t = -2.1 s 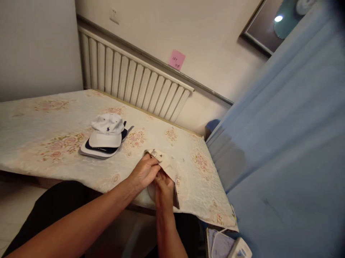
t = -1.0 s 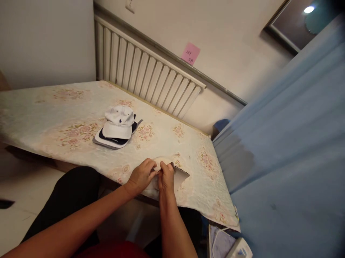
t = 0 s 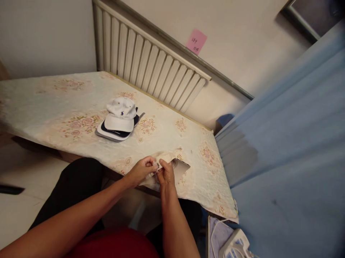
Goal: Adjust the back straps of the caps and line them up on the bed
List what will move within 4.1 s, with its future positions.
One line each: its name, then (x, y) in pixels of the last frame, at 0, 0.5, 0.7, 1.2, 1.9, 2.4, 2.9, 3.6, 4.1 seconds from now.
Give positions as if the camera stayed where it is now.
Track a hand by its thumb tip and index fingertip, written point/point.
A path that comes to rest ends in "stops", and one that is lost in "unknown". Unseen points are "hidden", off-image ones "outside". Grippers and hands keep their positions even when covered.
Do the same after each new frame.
right hand: (160, 159)/(162, 156) (158, 167)/(161, 161) (158, 167)/(160, 162) (159, 163)/(161, 162) (157, 164)/(160, 163) (156, 164)/(159, 164) stops

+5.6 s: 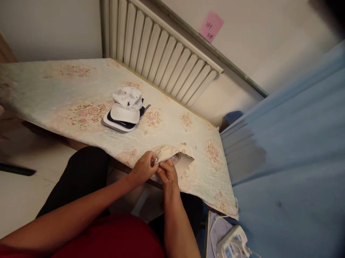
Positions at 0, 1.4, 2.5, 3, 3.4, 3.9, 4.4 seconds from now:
beige baseball cap: (172, 159) (171, 158) (168, 156) (167, 159) (165, 159) (163, 156) (165, 154)
left hand: (155, 163)/(154, 162) (157, 164)/(153, 160) (147, 163)/(149, 156) (148, 161)/(146, 153) (144, 158)/(144, 154) (140, 154)/(138, 145) (153, 165)/(154, 168)
right hand: (159, 163)/(162, 154) (162, 156)/(164, 160) (162, 147)/(164, 150) unknown

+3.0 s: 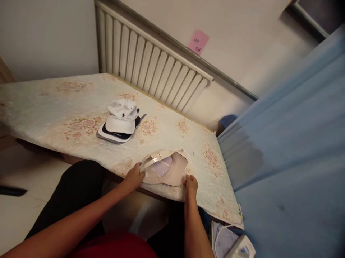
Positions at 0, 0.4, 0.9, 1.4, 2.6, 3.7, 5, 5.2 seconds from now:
beige baseball cap: (164, 168) (162, 168) (160, 165) (162, 163) (172, 162) (171, 158) (177, 154) (173, 151)
left hand: (144, 172)/(143, 164) (141, 169)/(140, 164) (135, 165)/(134, 156) (150, 176)/(151, 178) (170, 162)/(174, 158) (156, 153)/(161, 149) (156, 146)/(163, 140) (151, 144)/(158, 137)

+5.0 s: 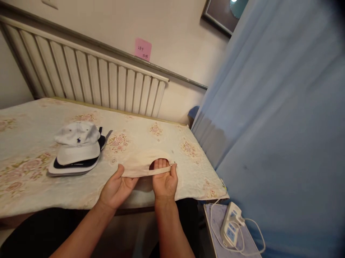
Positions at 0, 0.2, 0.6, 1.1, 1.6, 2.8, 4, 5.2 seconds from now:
beige baseball cap: (146, 162) (141, 160) (136, 158) (134, 158) (138, 163) (145, 166) (142, 166) (142, 172)
left hand: (121, 163)/(128, 153) (115, 162)/(122, 153) (126, 161)/(136, 153) (118, 159)/(129, 151) (138, 164)/(138, 158) (126, 168)/(130, 158) (119, 166)/(128, 158) (122, 169)/(130, 163)
right hand: (175, 163)/(170, 159) (171, 162)/(169, 159) (155, 165)/(155, 160) (160, 165)/(158, 160) (146, 167)/(147, 161) (155, 167)/(155, 159) (155, 171)/(159, 163) (174, 171)/(158, 164)

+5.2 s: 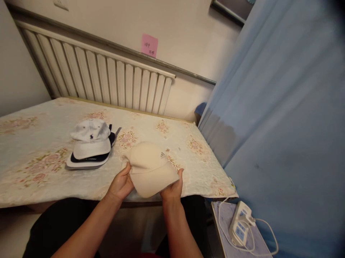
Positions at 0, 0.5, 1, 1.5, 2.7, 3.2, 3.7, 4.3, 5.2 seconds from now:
beige baseball cap: (151, 168) (146, 179) (156, 171) (160, 167) (151, 153) (145, 150) (140, 147) (129, 145) (133, 145)
left hand: (132, 164)/(139, 158) (130, 162)/(143, 161) (135, 170)/(145, 165) (152, 176)/(150, 163) (129, 158)/(134, 149) (139, 152)/(144, 145) (133, 151)/(134, 143) (123, 147)/(130, 139) (123, 149)/(126, 141)
right hand: (182, 167)/(167, 160) (168, 167)/(160, 165) (176, 166)/(168, 165) (177, 166)/(173, 162) (168, 160)/(171, 155) (150, 155)/(156, 148) (157, 149)/(156, 145) (143, 148)/(147, 144) (149, 144)/(148, 146)

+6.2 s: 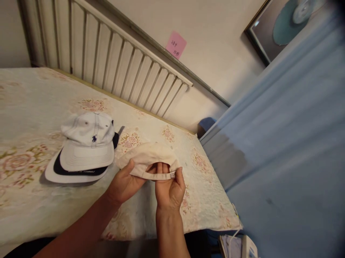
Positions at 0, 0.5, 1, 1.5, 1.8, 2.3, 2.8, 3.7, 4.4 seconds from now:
beige baseball cap: (150, 158) (150, 156) (155, 147) (148, 155) (144, 156) (147, 157) (154, 158) (148, 160) (147, 163)
left hand: (134, 157)/(147, 154) (130, 156)/(143, 148) (130, 152)/(140, 145) (141, 162)/(146, 153) (146, 165)/(146, 160) (145, 165)/(147, 158) (137, 159)/(136, 151) (142, 162)/(145, 152) (141, 161)/(147, 153)
right hand: (180, 165)/(175, 159) (177, 159)/(175, 154) (173, 149)/(173, 142) (159, 163)/(161, 153) (151, 163)/(153, 155) (169, 159)/(163, 154) (169, 160)/(170, 154) (172, 164)/(168, 159) (158, 171)/(160, 160)

